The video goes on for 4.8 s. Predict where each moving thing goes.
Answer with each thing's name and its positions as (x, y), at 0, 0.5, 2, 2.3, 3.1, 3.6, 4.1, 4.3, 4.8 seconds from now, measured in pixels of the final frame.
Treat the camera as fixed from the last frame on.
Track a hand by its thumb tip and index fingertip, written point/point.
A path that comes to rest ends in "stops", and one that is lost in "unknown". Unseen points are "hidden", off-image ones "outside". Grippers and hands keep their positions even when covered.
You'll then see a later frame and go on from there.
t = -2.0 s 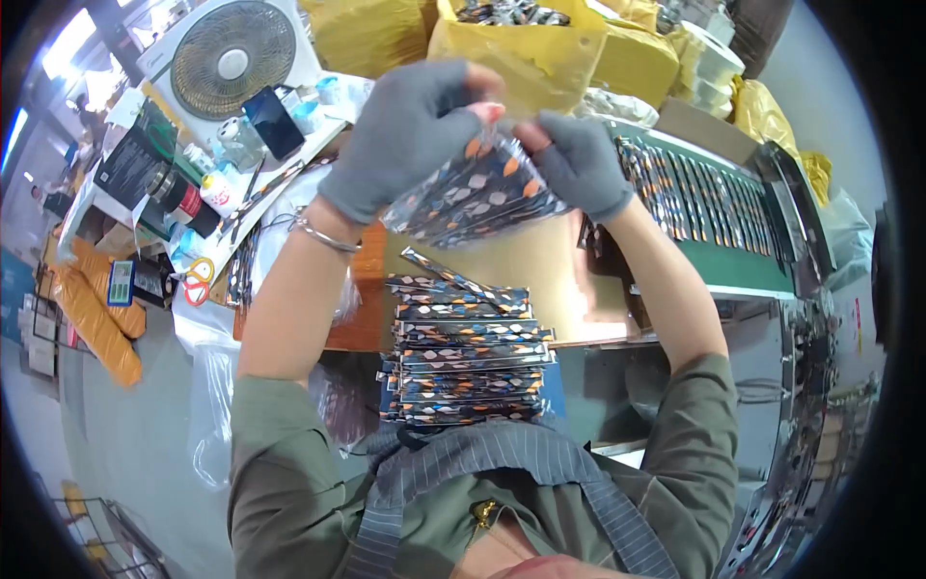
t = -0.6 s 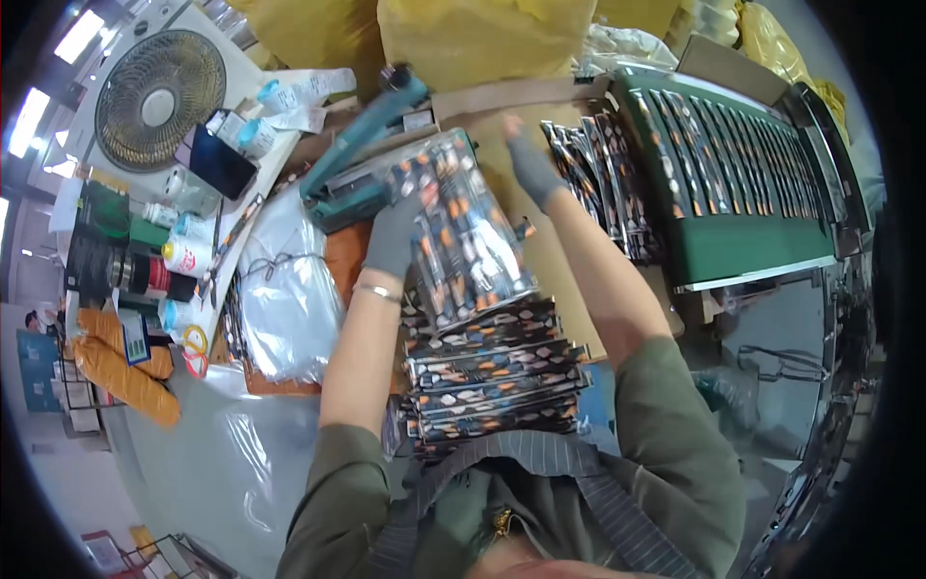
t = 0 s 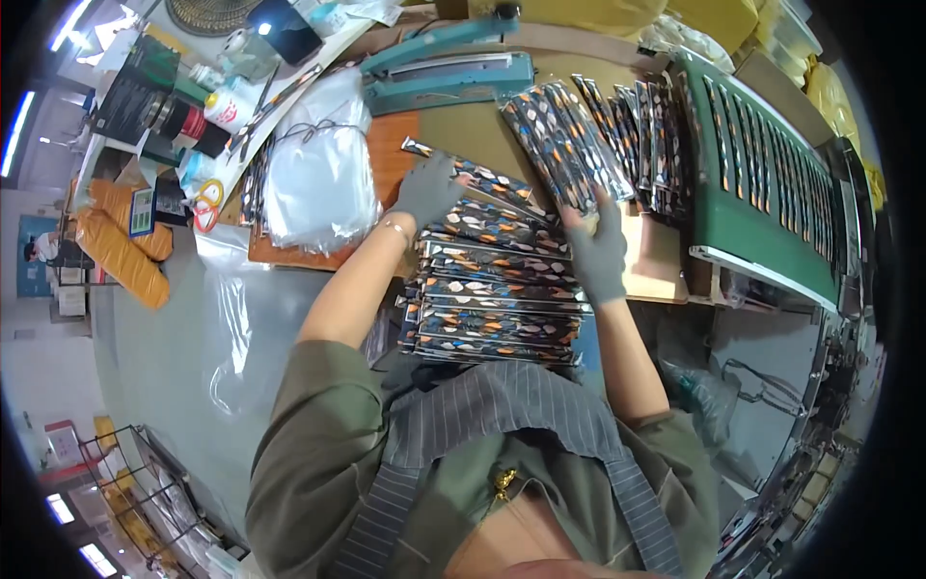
clear bag of leaf-patterned packets: (567, 145) (543, 150) stops
small bunch of leaf-patterned packets: (470, 174) (460, 159) (366, 117) (396, 128) (401, 166) (392, 192) stops
small bunch of leaf-patterned packets: hidden hidden hidden hidden (471, 228) (479, 110) (402, 119) (366, 135) (385, 161)
left hand: (465, 178)/(448, 162) (408, 205)/(405, 191) (413, 174)/(422, 182) (407, 176)/(427, 186) (410, 197)/(384, 190) (506, 208)/(510, 204) (413, 192)/(430, 197) (380, 187)/(394, 191) (388, 200)/(378, 197)
right hand: (566, 213)/(595, 188) (495, 188)/(505, 179) (451, 73)/(452, 64) (429, 132)/(423, 135) (502, 238)/(505, 223) (481, 134)/(470, 138) (482, 184)/(484, 173) (519, 243)/(523, 232) (488, 175)/(495, 184)

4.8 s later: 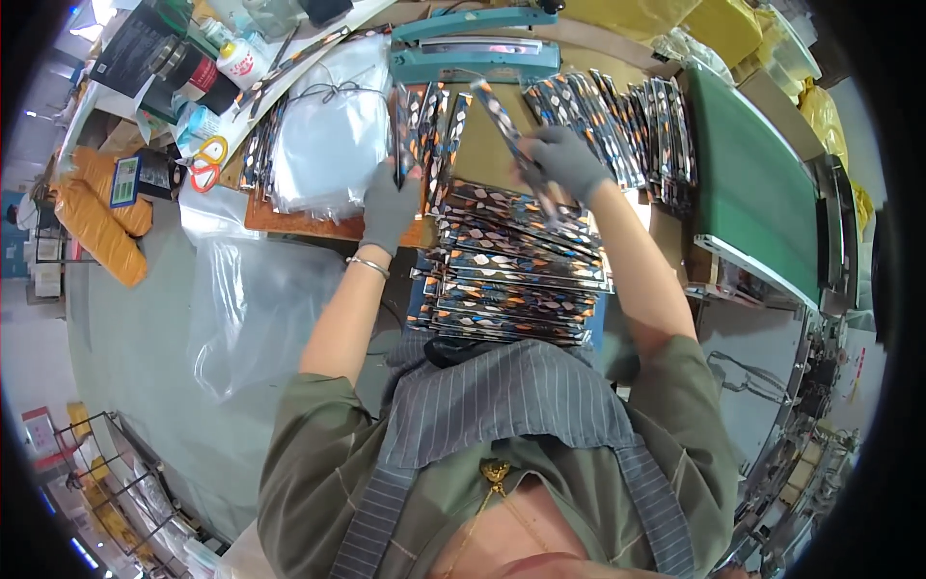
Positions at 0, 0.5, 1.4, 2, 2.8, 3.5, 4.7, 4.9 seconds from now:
bundle of leaf-patterned packets: (658, 138) (658, 138) (634, 144) (646, 102) (542, 297) (556, 306) (658, 141) (649, 133)
clear plastic bag: hidden hidden hidden hidden hidden (465, 183) (665, 132) (658, 127)
left hand: (410, 169)/(396, 167) (481, 177)/(479, 168) (591, 121)/(560, 103) (649, 132)/(630, 91) (470, 236)/(468, 212) (413, 125)/(436, 148) (594, 90)/(583, 95) (611, 81)/(606, 88)
right hand: (520, 152)/(521, 163) (504, 237)/(511, 211) (635, 109)/(674, 109) (654, 111)/(650, 84) (555, 189)/(541, 198) (588, 200)/(556, 182) (716, 110)/(710, 109) (711, 117)/(704, 118)

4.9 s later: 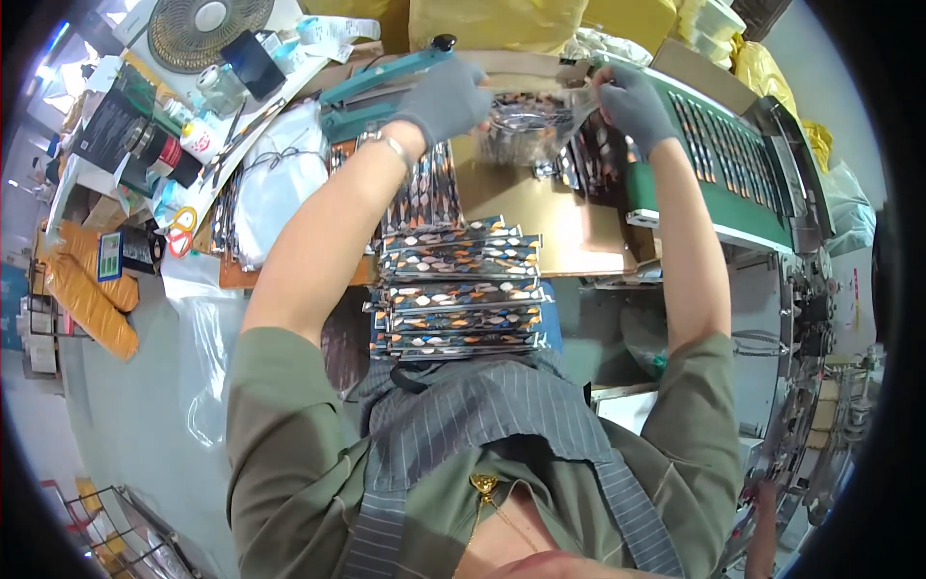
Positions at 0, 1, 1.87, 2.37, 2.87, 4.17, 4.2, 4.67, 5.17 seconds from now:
bundle of leaf-patterned packets: (527, 127) (424, 168) (436, 153) (485, 153) stops
small bunch of leaf-patterned packets: hidden hidden hidden (416, 252) (418, 161) (346, 160) (337, 164) (310, 171) (304, 182)
clear plastic bag: (530, 119) (424, 161) (436, 153) (485, 153) stops
left hand: (485, 94)/(488, 101) (417, 133)/(415, 133) (419, 110)/(418, 119) (371, 237)/(377, 230) (432, 232)/(439, 233) (341, 191)/(355, 195) (336, 193)/(347, 197) (321, 197)/(330, 208) (324, 210)/(331, 212)
right hand: (600, 94)/(594, 97) (418, 32)/(435, 31) (451, 68)/(452, 74) (461, 263)/(464, 243) (426, 185)/(414, 183) outside outside (448, 266)/(457, 253) (409, 165)/(412, 177)

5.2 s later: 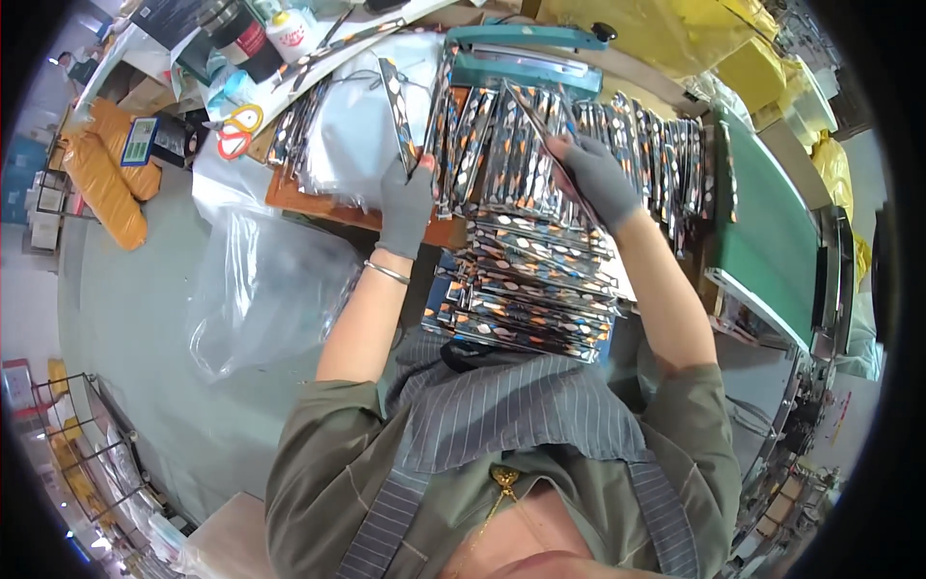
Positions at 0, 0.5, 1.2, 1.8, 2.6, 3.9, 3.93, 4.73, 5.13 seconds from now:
bundle of leaf-patterned packets: (677, 171) (680, 152) (666, 178) (715, 216) (542, 296) (650, 275) (659, 272) (693, 159) (644, 138)
small bunch of leaf-patterned packets: (417, 116) (448, 135) (448, 135) (448, 135) (448, 135) hidden hidden hidden hidden
left hand: (431, 153)/(435, 158) (516, 138)/(509, 120) (677, 155)/(658, 152) (694, 253)/(715, 204) (369, 117)/(367, 122) (613, 220)/(586, 212) (635, 180)/(614, 170) (694, 92)/(678, 105) (657, 108)/(634, 34)
right hand: (549, 145)/(544, 157) (626, 109)/(653, 107) (671, 154)/(675, 166) (711, 234)/(742, 189) (557, 197)/(527, 190) (647, 258)/(650, 247) (670, 238)/(675, 226) (767, 152)/(774, 130) (696, 84)/(699, 106)

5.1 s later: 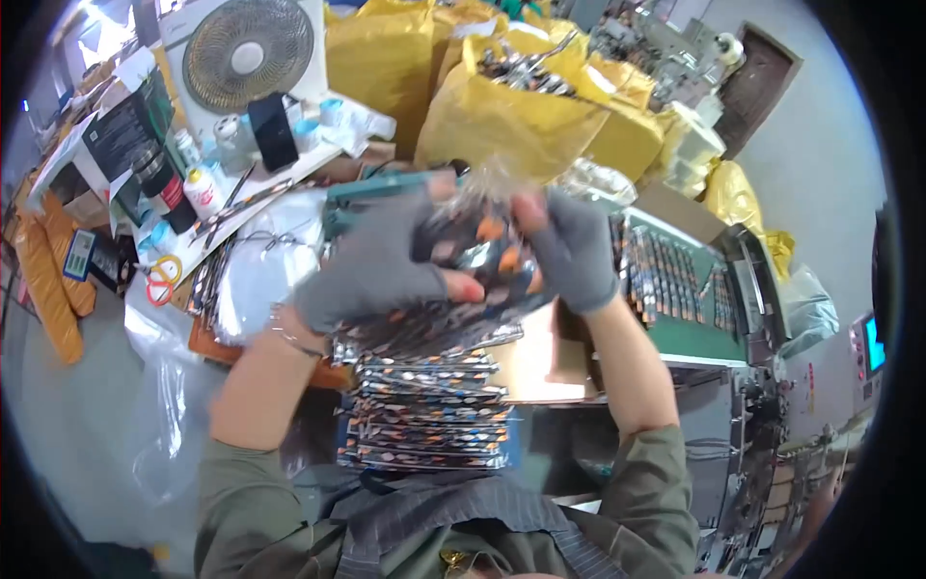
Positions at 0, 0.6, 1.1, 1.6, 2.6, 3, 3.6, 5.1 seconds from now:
clear bag of leaf-patterned packets: hidden hidden hidden (391, 321) (245, 412) hidden hidden hidden
bundle of leaf-patterned packets: (479, 290) (479, 290) (474, 289) (469, 287) (278, 322) (212, 369) hidden hidden
bundle of leaf-patterned packets: (470, 275) (399, 281) (385, 275) hidden hidden (399, 284) stops
teal heat sealer: (373, 200) (395, 199) (382, 208) (404, 207) stops
small bunch of leaf-patterned packets: hidden hidden hidden hidden hidden hidden (413, 364) (323, 265)
clear plastic bag: (475, 282) (475, 282) hidden hidden (278, 324) (214, 373) hidden hidden
left hand: (469, 250)/(451, 185) (397, 233)/(392, 246) (380, 243)/(381, 242) (398, 268)/(418, 270) (211, 348)/(188, 366) (303, 289)/(347, 277) (306, 394)/(321, 388) (343, 273)/(346, 274)
right hand: (515, 209)/(525, 226) (435, 147)/(450, 146) (440, 187)/(442, 188) (471, 293)/(484, 285) (266, 257)/(265, 259) (208, 357)/(226, 322) (458, 386)/(454, 370) (455, 377)/(459, 368)

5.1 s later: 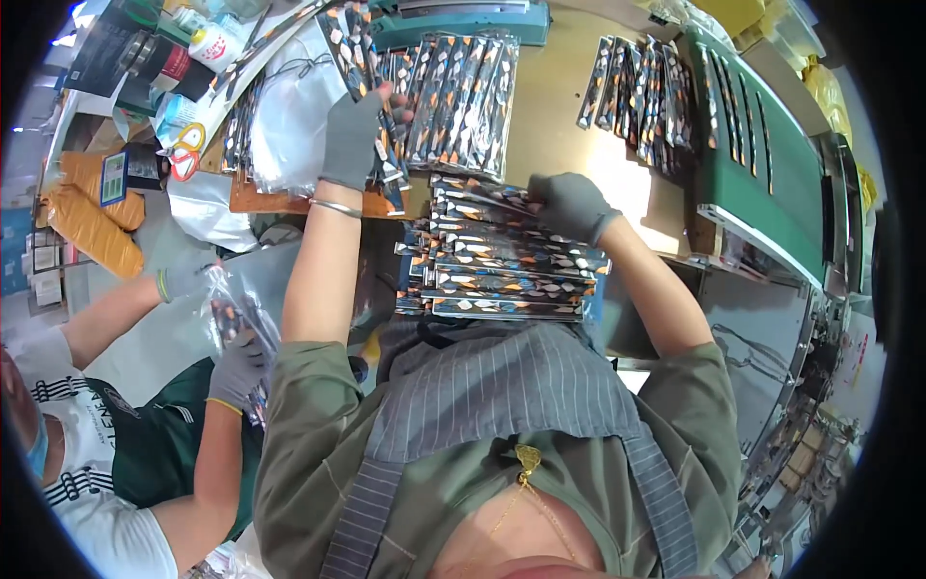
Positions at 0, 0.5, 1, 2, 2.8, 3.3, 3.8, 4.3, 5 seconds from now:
bundle of leaf-patterned packets: (639, 94) (639, 94) (625, 102) (641, 56) (543, 266) (471, 279) (552, 313) (594, 197) (624, 89)
small bunch of leaf-patterned packets: (362, 80) (394, 106) (390, 98) (390, 98) (390, 98) hidden hidden hidden hidden
clear plastic bag: hidden hidden hidden hidden hidden hidden (562, 136) (574, 118) (625, 75)
left hand: (390, 84)/(395, 87) (381, 68)/(357, 60) (594, 71)/(563, 67) (645, 93)/(626, 38) (401, 164)/(395, 146) (406, 122)/(408, 128) (568, 236)/(534, 229) (614, 158)/(601, 133) outside/(571, 2)
right hand: (535, 207)/(539, 195) (436, 72)/(457, 61) (626, 77)/(664, 81) (648, 78)/(644, 46) (554, 153)/(535, 158) (458, 154)/(441, 152) (564, 163)/(538, 154) (620, 147)/(631, 151) (701, 54)/(692, 49)

